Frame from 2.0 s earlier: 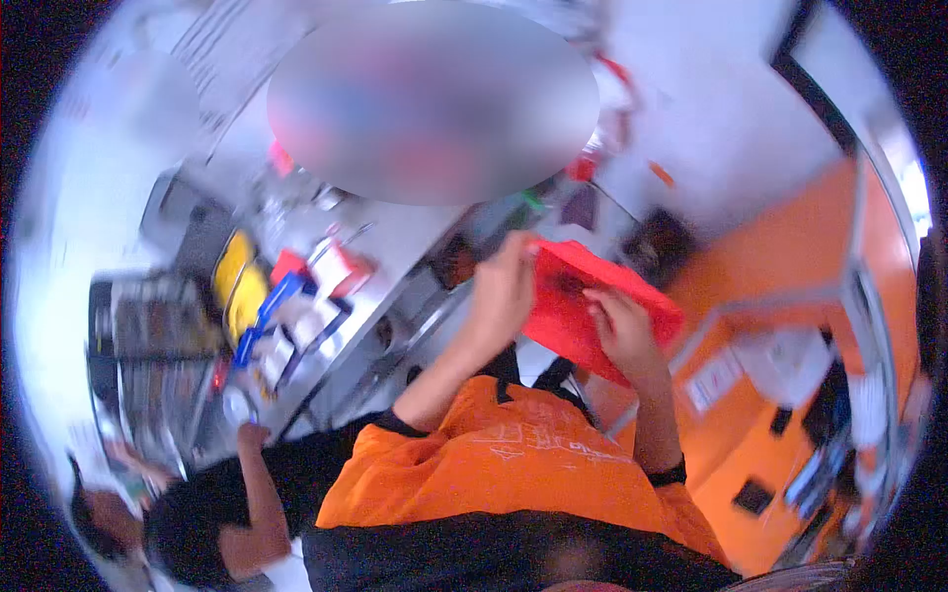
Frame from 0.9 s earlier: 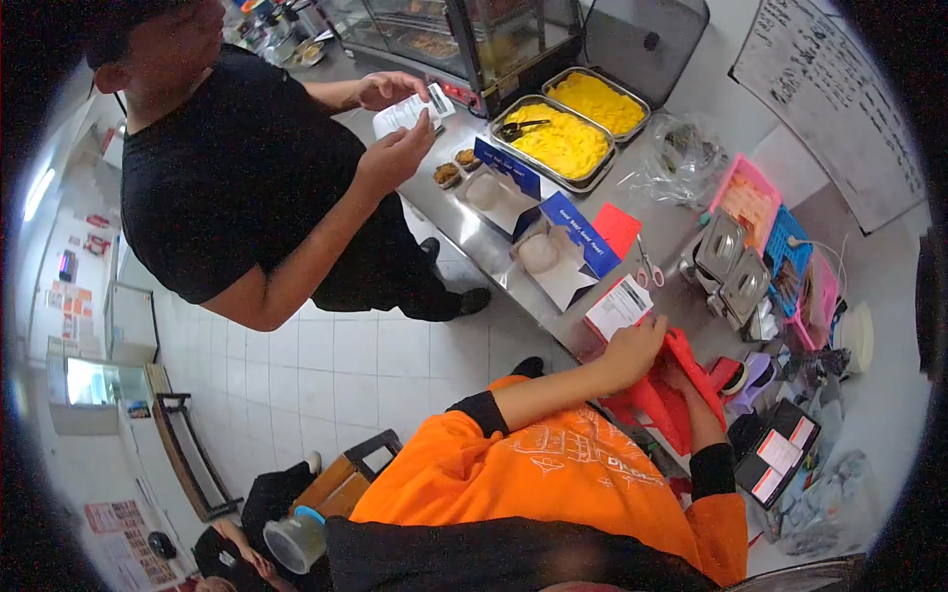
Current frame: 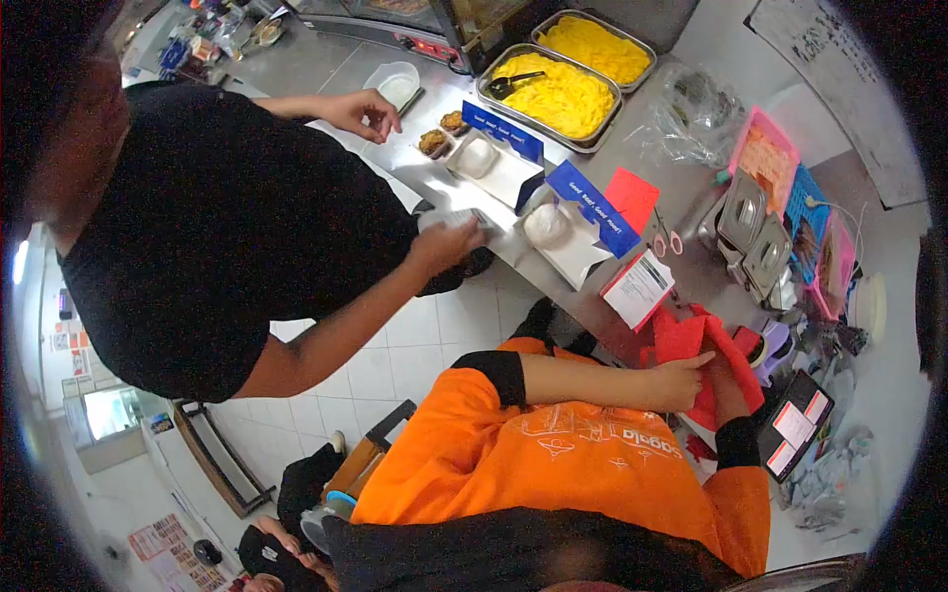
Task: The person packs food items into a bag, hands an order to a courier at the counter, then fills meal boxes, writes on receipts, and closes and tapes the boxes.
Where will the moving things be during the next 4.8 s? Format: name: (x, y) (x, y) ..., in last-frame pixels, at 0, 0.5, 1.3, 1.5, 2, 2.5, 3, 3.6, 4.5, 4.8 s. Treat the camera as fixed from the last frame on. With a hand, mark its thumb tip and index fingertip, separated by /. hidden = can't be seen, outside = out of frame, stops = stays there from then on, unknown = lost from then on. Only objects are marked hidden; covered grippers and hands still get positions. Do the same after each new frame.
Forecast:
red fabric tote bag: (699, 360) (695, 357) (699, 356) (701, 355) (704, 354) (705, 355) (706, 359) (708, 367) (735, 373) (723, 360)
red food box: (630, 198) (630, 198) (630, 198) (630, 198) (630, 198) (630, 198) (630, 198) (627, 198) (753, 236) (741, 388)
left hand: (671, 403)/(675, 395) (665, 402)/(671, 397) (669, 398)/(672, 394) (671, 397)/(675, 393) (677, 392)/(681, 388) (676, 391)/(680, 387) (678, 387)/(682, 382) (676, 390)/(685, 386) (712, 327)/(715, 313) (711, 308)/(723, 300)

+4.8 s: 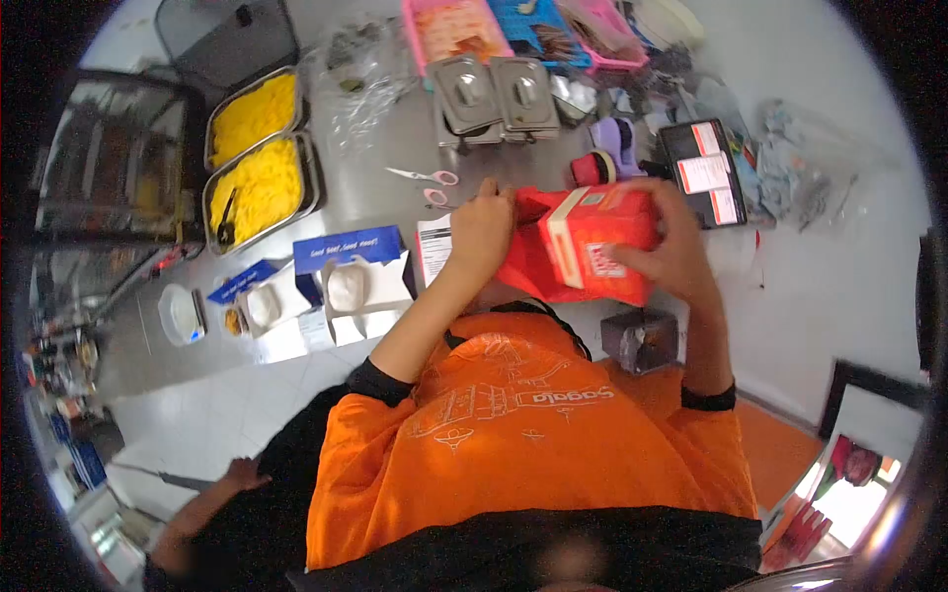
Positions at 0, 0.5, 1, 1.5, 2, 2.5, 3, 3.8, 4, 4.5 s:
red fabric tote bag: (536, 259) (559, 238) (553, 226) (559, 230) (800, 413) (800, 413) hidden hidden hidden hidden
red food box: (600, 237) (560, 249) hidden hidden hidden hidden hidden hidden hidden hidden
left hand: (501, 210)/(504, 192) (512, 195)/(511, 173) (534, 306)/(532, 301) (522, 297)/(507, 285) (771, 381)/(779, 362) (831, 519)/(835, 530) (829, 535)/(831, 545) (749, 521)/(760, 519) (743, 495)/(752, 492) (766, 531)/(780, 514)
right hand: (608, 250)/(625, 187) (545, 256)/(562, 212) (546, 209)/(558, 192) (527, 206)/(559, 174) (780, 440)/(784, 424) (769, 530)/(772, 529) (776, 508)/(776, 516) outside outside outside

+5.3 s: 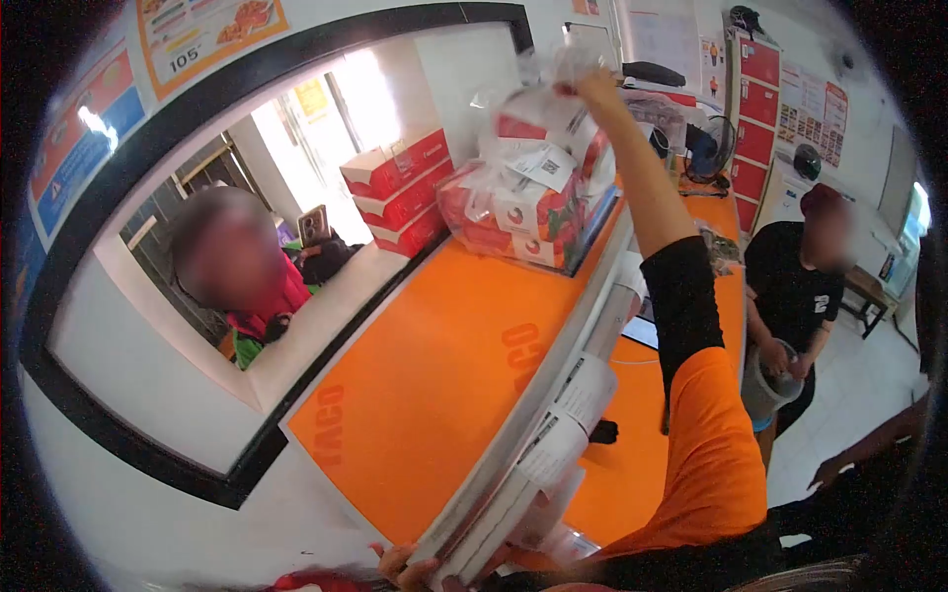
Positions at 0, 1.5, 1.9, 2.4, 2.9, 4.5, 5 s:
clear plastic bag with boxed order and receipt: (542, 130) outside outside outside (355, 553) hidden hidden
left hand: (430, 575)/(420, 555) outside outside outside (295, 544)/(346, 531) outside unknown
right hand: (557, 66)/(557, 63) (859, 486)/(845, 464) outside unknown

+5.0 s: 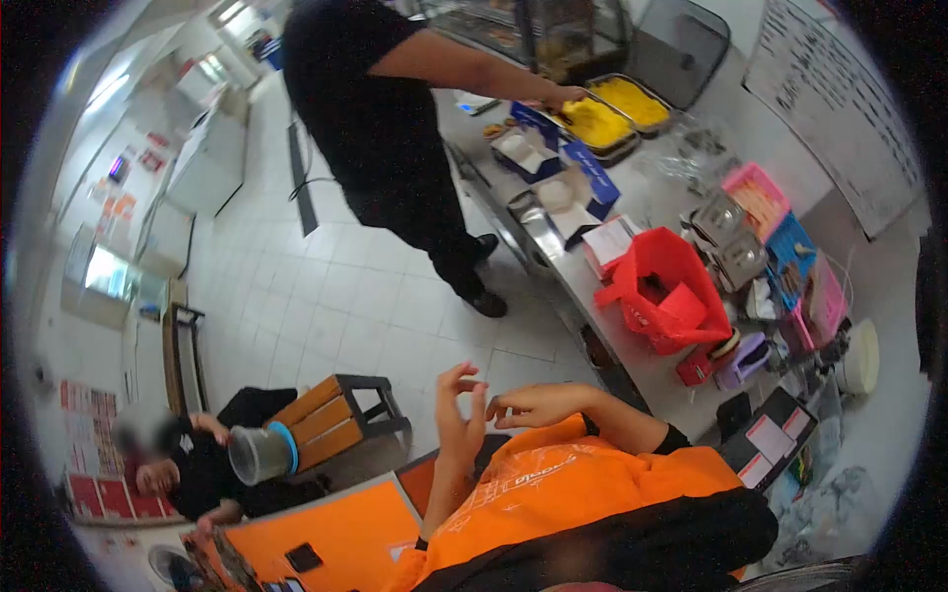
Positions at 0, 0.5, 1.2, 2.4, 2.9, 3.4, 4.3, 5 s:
red fabric tote bag: (662, 290) (662, 290) (672, 297) (670, 289) (668, 279) (665, 276) (685, 267) (695, 261)
red food box with receipt attached: (609, 244) (609, 244) (609, 244) (667, 267) (647, 292) stops
left hand: (477, 391)/(467, 369) (549, 327)/(549, 320) (645, 264)/(638, 245) (640, 243)/(643, 231) (635, 238)/(638, 231) (631, 223)/(625, 222) (641, 203)/(640, 198) (677, 274)/(677, 284)
right hand: (500, 430)/(495, 421) (632, 318)/(630, 316) (684, 270)/(683, 265) (657, 273)/(676, 234) (637, 290)/(648, 259) (688, 282)/(708, 262) (750, 312)/(758, 305) (727, 257)/(728, 257)

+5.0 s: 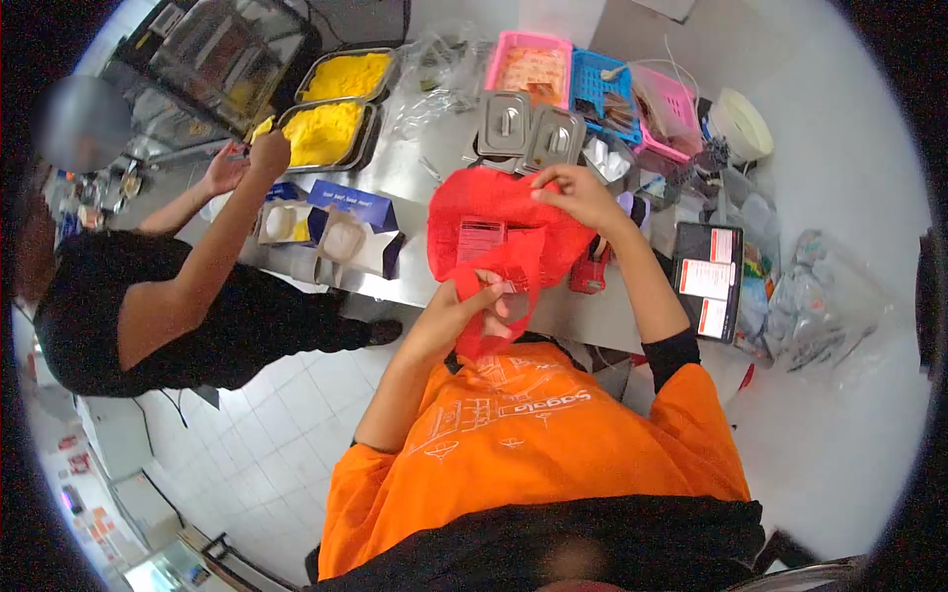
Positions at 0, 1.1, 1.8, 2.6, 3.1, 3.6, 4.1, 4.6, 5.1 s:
red fabric tote bag: (504, 240) (560, 249) (525, 246) (510, 249) (528, 257) (528, 255) (529, 263) (538, 268) (524, 268)
left hand: (493, 287)/(503, 285) (537, 287)/(487, 227) (430, 245)/(453, 250) (499, 259)/(486, 242) (524, 256)/(494, 229) (480, 229)/(486, 227) (515, 236)/(510, 202) (516, 254)/(508, 239) (487, 238)/(474, 215)
right hand: (537, 193)/(537, 188) (592, 288)/(590, 162) (576, 166)/(563, 176) (514, 236)/(504, 241) (538, 182)/(520, 197) (523, 188)/(513, 193) (515, 204)/(507, 213) (533, 238)/(520, 251) (528, 247)/(515, 240)

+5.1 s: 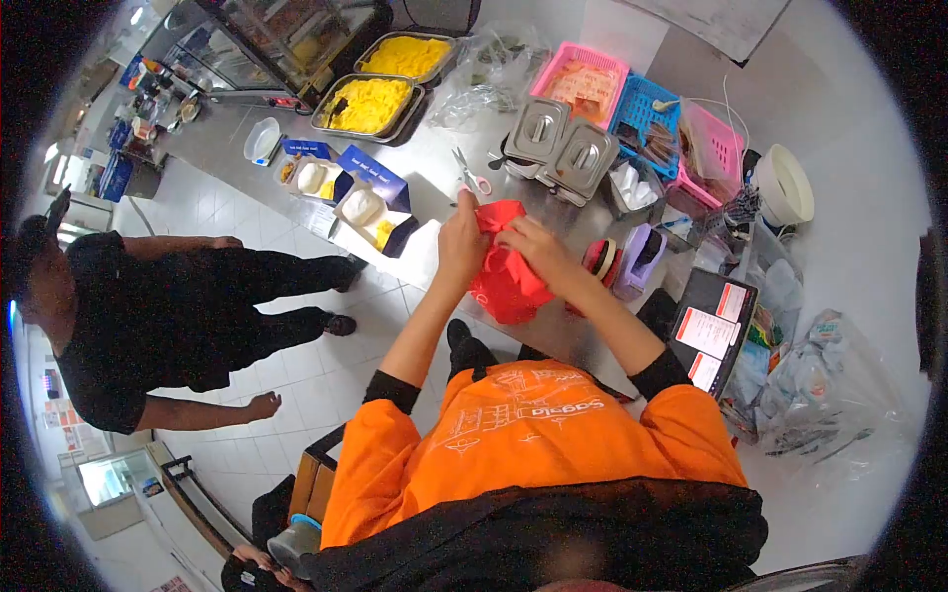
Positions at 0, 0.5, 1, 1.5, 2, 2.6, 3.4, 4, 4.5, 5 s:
red fabric tote bag: (510, 269) (506, 269) (507, 260) (513, 256) (508, 276) (525, 283) (525, 272) (526, 268) (520, 277) (514, 294)
left hand: (482, 232)/(473, 206) (493, 209)/(497, 213) (465, 147)/(446, 162) (473, 155)/(464, 180) (465, 180)/(448, 193) (532, 303)/(513, 240) (519, 259)/(524, 267) (526, 269)/(513, 259) (522, 286)/(517, 278) (501, 294)/(514, 274)
right hand: (518, 249)/(506, 239) (523, 253)/(512, 240) (529, 317)/(542, 309) (546, 306)/(546, 318) (548, 318)/(539, 348) (507, 255)/(501, 253) (674, 213)/(673, 212) (684, 206)/(683, 198) (666, 209)/(658, 200) (520, 265)/(517, 259)

